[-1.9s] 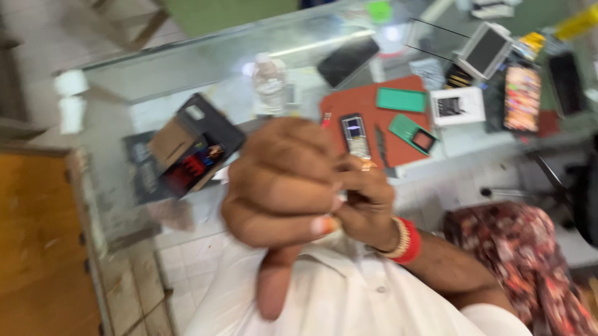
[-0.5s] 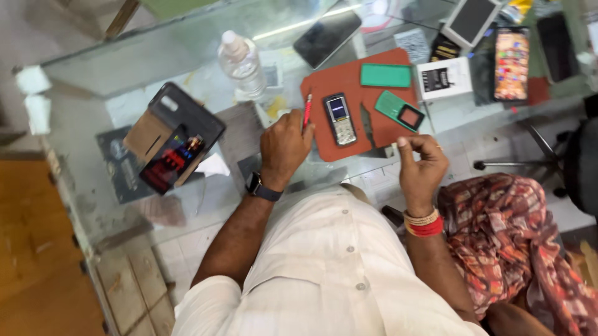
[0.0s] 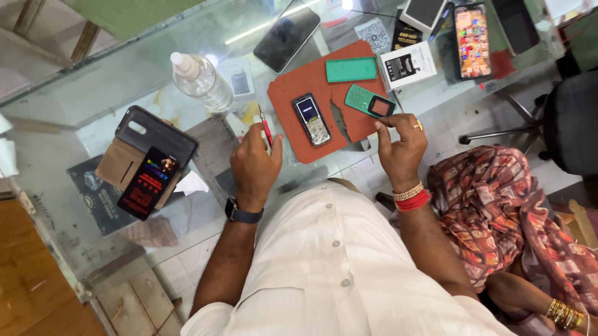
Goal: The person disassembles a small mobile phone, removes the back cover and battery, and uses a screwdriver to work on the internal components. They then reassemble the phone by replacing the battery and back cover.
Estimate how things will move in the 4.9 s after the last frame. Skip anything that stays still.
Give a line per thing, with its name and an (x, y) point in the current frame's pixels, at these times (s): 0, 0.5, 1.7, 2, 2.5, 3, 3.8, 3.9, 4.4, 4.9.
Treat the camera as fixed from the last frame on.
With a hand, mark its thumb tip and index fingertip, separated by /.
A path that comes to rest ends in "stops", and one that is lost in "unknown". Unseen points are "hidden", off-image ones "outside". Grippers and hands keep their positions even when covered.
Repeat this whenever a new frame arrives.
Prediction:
left hand: (280, 137)/(265, 129) (326, 148)/(321, 136) (317, 130)/(318, 129) (318, 132)/(318, 132) (318, 132)/(317, 130) (312, 129)/(311, 123) (323, 150)/(311, 145) (321, 154)/(314, 144) (319, 144)/(315, 138) (313, 146)/(317, 129)
right hand: (379, 121)/(384, 121) (365, 124)/(360, 120) (328, 114)/(333, 103) (323, 119)/(333, 106) (337, 109)/(348, 104) (340, 103)/(351, 101) (347, 94)/(348, 91) (347, 94)/(348, 94) (343, 95)/(347, 100) (347, 95)/(347, 95)

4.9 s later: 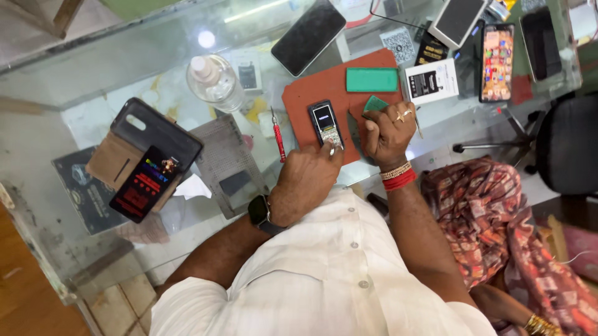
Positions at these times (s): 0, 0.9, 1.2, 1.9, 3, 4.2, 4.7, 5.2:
left hand: (326, 165)/(332, 148) (329, 188)/(325, 166) (331, 187)/(328, 166) (326, 186)/(323, 169) (337, 182)/(333, 162) (337, 189)/(331, 166) (336, 194)/(334, 161) (331, 165)/(332, 155)
right hand: (368, 116)/(367, 115) (355, 149)/(353, 139) (355, 148)/(354, 138) (344, 156)/(337, 139) (354, 158)/(352, 140) (360, 154)/(369, 140) (390, 190)/(515, 147) (341, 152)/(354, 135)

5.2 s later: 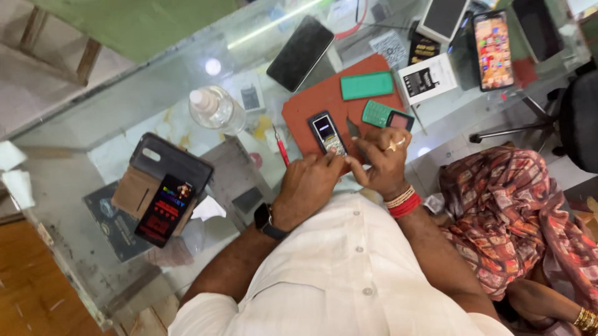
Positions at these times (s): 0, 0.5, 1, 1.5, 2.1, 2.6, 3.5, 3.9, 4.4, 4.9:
left hand: (338, 173)/(337, 163) (340, 185)/(335, 163) (341, 182)/(334, 163) (332, 165)/(334, 160) (334, 160)/(335, 157) (342, 166)/(335, 159) (338, 183)/(333, 153) (337, 188)/(337, 152) (336, 194)/(338, 158) (334, 192)/(342, 150)
right hand: (346, 158)/(356, 141) (355, 157)/(348, 145) (351, 151)/(353, 136) (363, 142)/(362, 133) (373, 139)/(380, 124) (365, 148)/(369, 140) (459, 219)/outside (365, 172)/(402, 115) (376, 175)/(459, 135) (449, 127)/(549, 110)

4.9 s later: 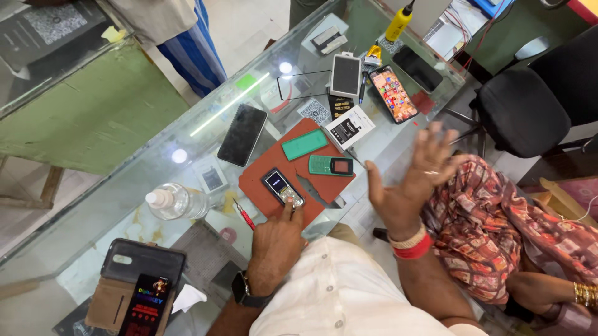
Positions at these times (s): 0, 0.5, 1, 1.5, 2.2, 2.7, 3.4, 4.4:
left hand: (303, 243)/(299, 204) (305, 239)/(294, 206) (305, 243)/(292, 204) (293, 248)/(296, 241) (253, 321)/(263, 300) (260, 318)/(265, 298) stops
right hand: (369, 162)/(422, 134) (308, 189)/(318, 166) (315, 188)/(309, 181) (315, 186)/(310, 182) (301, 202)/(304, 187) (296, 209)/(299, 187) (301, 205)/(299, 200) (299, 203)/(300, 199)

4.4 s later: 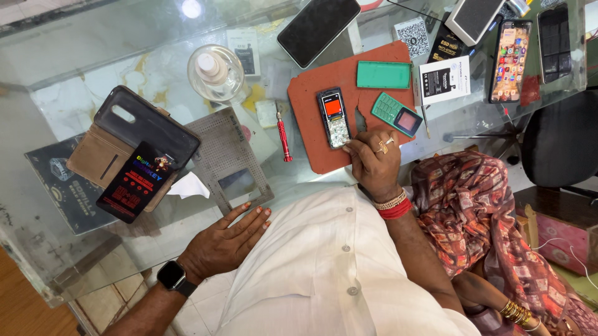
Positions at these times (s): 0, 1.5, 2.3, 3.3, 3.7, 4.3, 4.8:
green phone front cover with keypad: (397, 115) (397, 115) (393, 118) (381, 146) (343, 146) (348, 119) (355, 144)
left hand: (253, 237)/(266, 222) (252, 238)/(264, 223) (351, 203)/(346, 178) (338, 158)/(342, 159) (335, 152)/(338, 136) (344, 126)/(335, 113) (352, 143)/(352, 106)
right hand: (345, 145)/(350, 142) (328, 154)/(349, 127) (386, 132)/(397, 95) (395, 153)/(394, 154) (371, 174)/(362, 164) (342, 141)/(337, 130) (352, 163)/(347, 149)

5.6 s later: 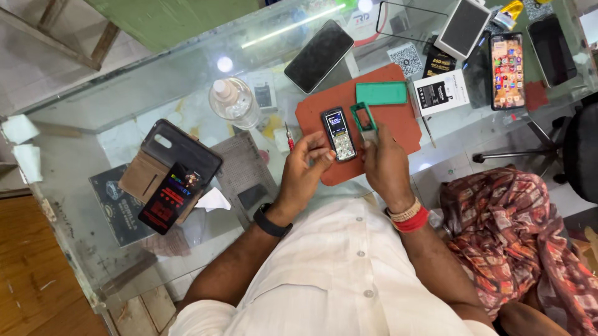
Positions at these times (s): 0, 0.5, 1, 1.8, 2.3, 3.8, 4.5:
small black keypad phone body: (339, 134) (327, 133) (333, 134) (332, 144) (322, 140) (392, 167) (402, 162)
green phone front cover with keypad: (366, 126) (354, 122) (361, 123) (350, 134) (339, 138) (355, 159) (366, 152)
left hand: (331, 154)/(323, 135) (338, 149)/(328, 126) (342, 154)/(325, 114) (340, 153)/(339, 125) (342, 153)/(338, 123) (354, 166)/(356, 152) (351, 153)/(359, 143)
right hand: (369, 142)/(372, 123) (357, 134)/(360, 127) (362, 138)/(363, 128) (357, 147)/(354, 128) (343, 158)/(343, 127) (363, 174)/(364, 160) (379, 171)/(385, 148)

